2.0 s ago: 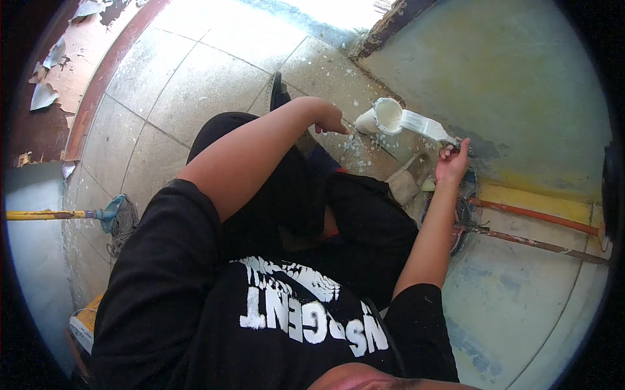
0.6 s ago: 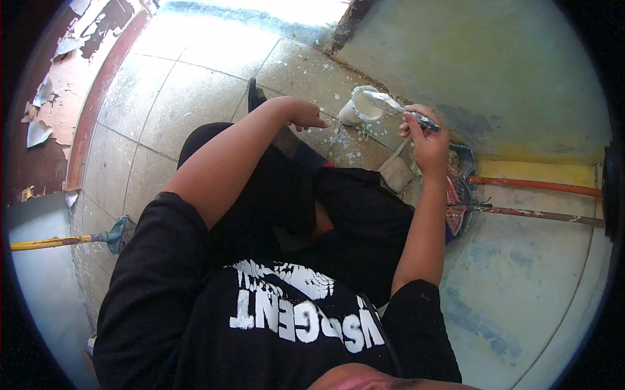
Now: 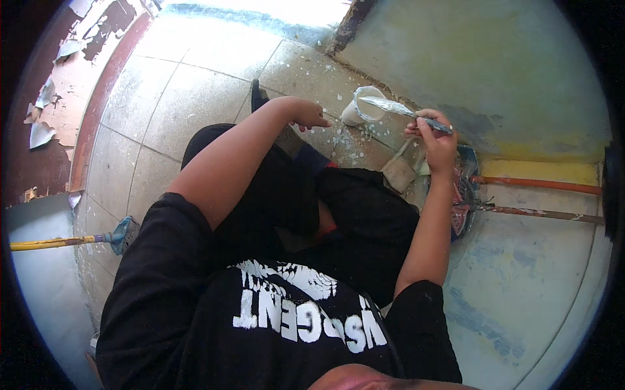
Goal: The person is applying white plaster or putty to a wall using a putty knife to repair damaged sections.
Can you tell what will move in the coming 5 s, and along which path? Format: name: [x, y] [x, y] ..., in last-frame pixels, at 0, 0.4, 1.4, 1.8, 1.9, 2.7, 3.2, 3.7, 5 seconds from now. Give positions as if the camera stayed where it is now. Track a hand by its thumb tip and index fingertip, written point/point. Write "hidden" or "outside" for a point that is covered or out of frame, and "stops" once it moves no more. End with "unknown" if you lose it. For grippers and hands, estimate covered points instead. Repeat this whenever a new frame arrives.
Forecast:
white-coated paintbrush: [402, 110] [418, 112] [416, 119] [415, 119] [415, 119] [414, 118] [424, 107] [421, 107] [406, 109]
right hand: [420, 116]/[419, 112] [452, 119]/[444, 116] [445, 129]/[435, 126] [445, 129]/[434, 126] [444, 128]/[434, 126] [447, 125]/[439, 125] [461, 116]/[452, 116] [458, 109]/[445, 110] [436, 106]/[431, 110]

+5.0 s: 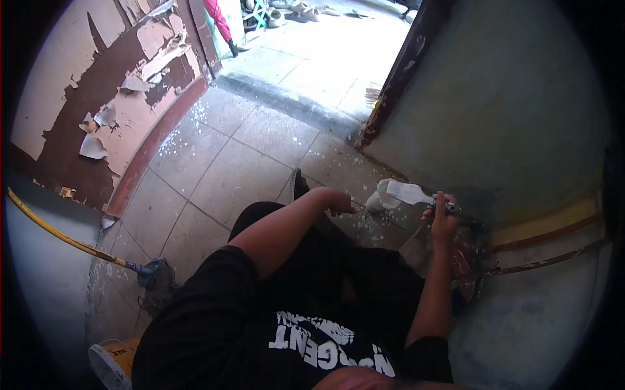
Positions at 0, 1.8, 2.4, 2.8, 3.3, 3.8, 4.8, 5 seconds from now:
white-coated paintbrush: [418, 196] [465, 160] [463, 161] [442, 174] [446, 166] [472, 151] [459, 159] [497, 139]
right hand: [441, 191]/[438, 195] [478, 198]/[477, 182] [471, 196]/[471, 184] [455, 197]/[454, 187] [455, 193]/[455, 185] [479, 182]/[478, 173] [473, 182]/[468, 174] [504, 181]/[501, 166]

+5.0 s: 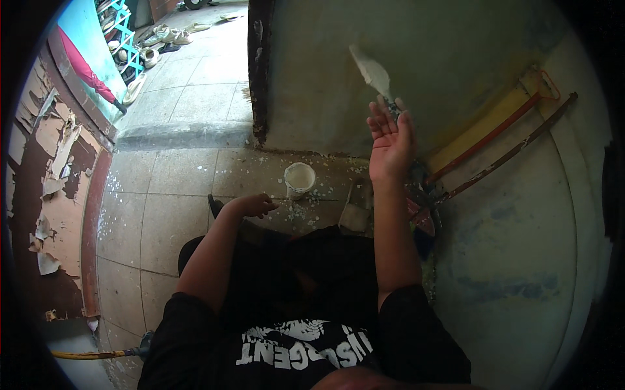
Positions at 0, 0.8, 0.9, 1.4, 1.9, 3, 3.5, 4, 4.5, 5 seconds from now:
white-coated paintbrush: [377, 78] [342, 130] [349, 107] [344, 118] [330, 136] [339, 156] [414, 52] [342, 145] [362, 58] [349, 103]
right hand: [401, 114]/[394, 102] [363, 135]/[359, 132] [380, 117]/[373, 111] [364, 143]/[362, 133] [350, 133]/[350, 133] [356, 156]/[353, 153] [443, 84]/[435, 72] [361, 157]/[358, 151] [399, 76]/[390, 68] [378, 121]/[369, 111]

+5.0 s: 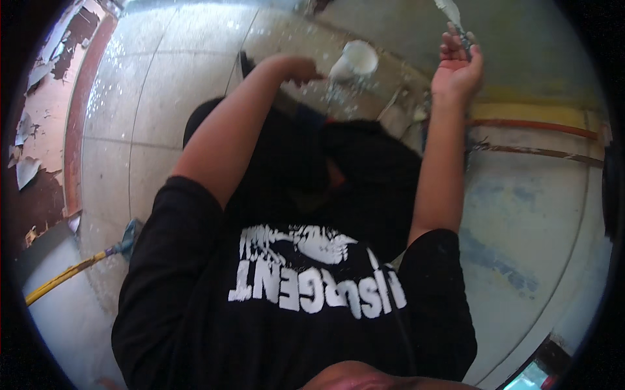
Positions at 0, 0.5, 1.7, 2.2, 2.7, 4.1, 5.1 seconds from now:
white-coated paintbrush: [452, 14] hidden hidden hidden hidden [431, 34] [479, 55]
left hand: [325, 78]/[308, 79] [318, 76]/[304, 76] [342, 219]/[329, 201] [345, 217]/[333, 197] [347, 220]/[333, 194] [355, 226]/[321, 202] [359, 217]/[332, 193]
right hand: [476, 46]/[468, 33] [452, 73]/[446, 66] [451, 74]/[445, 69] [450, 77]/[444, 71] [449, 75]/[443, 68] [431, 63]/[423, 57] [458, 70]/[454, 67]

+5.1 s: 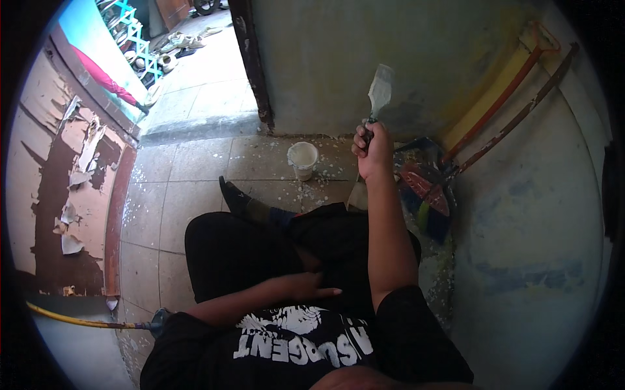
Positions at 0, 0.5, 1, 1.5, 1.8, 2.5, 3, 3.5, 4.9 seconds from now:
white-coated paintbrush: [380, 94] [343, 122] [336, 157] [344, 158] [344, 158] [342, 158] stops
left hand: [337, 290]/[317, 276] [265, 147]/[262, 155] [276, 153]/[273, 162] stops
right hand: [370, 120]/[367, 121] [361, 136]/[362, 139] [354, 161]/[358, 153] [364, 161]/[369, 153] [363, 161]/[367, 153] [362, 160]/[364, 153] [361, 160]/[363, 154] [360, 159]/[361, 151] [362, 156]/[360, 146]

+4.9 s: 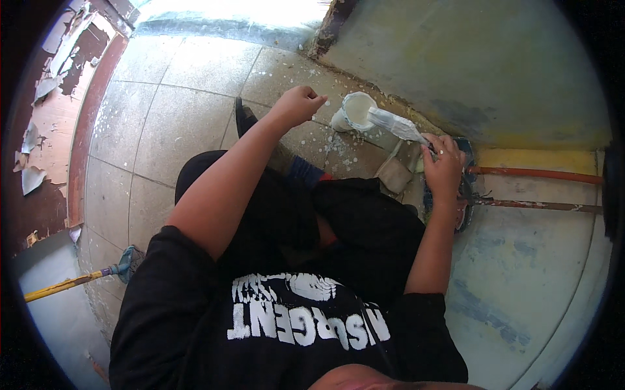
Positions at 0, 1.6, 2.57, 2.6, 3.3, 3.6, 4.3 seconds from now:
right hand: [426, 145]/[428, 134] [430, 142]/[430, 135] [425, 145]/[427, 135] [426, 145]/[428, 135] [415, 151]/[416, 141] [413, 150]/[415, 140] [422, 149]/[424, 140]

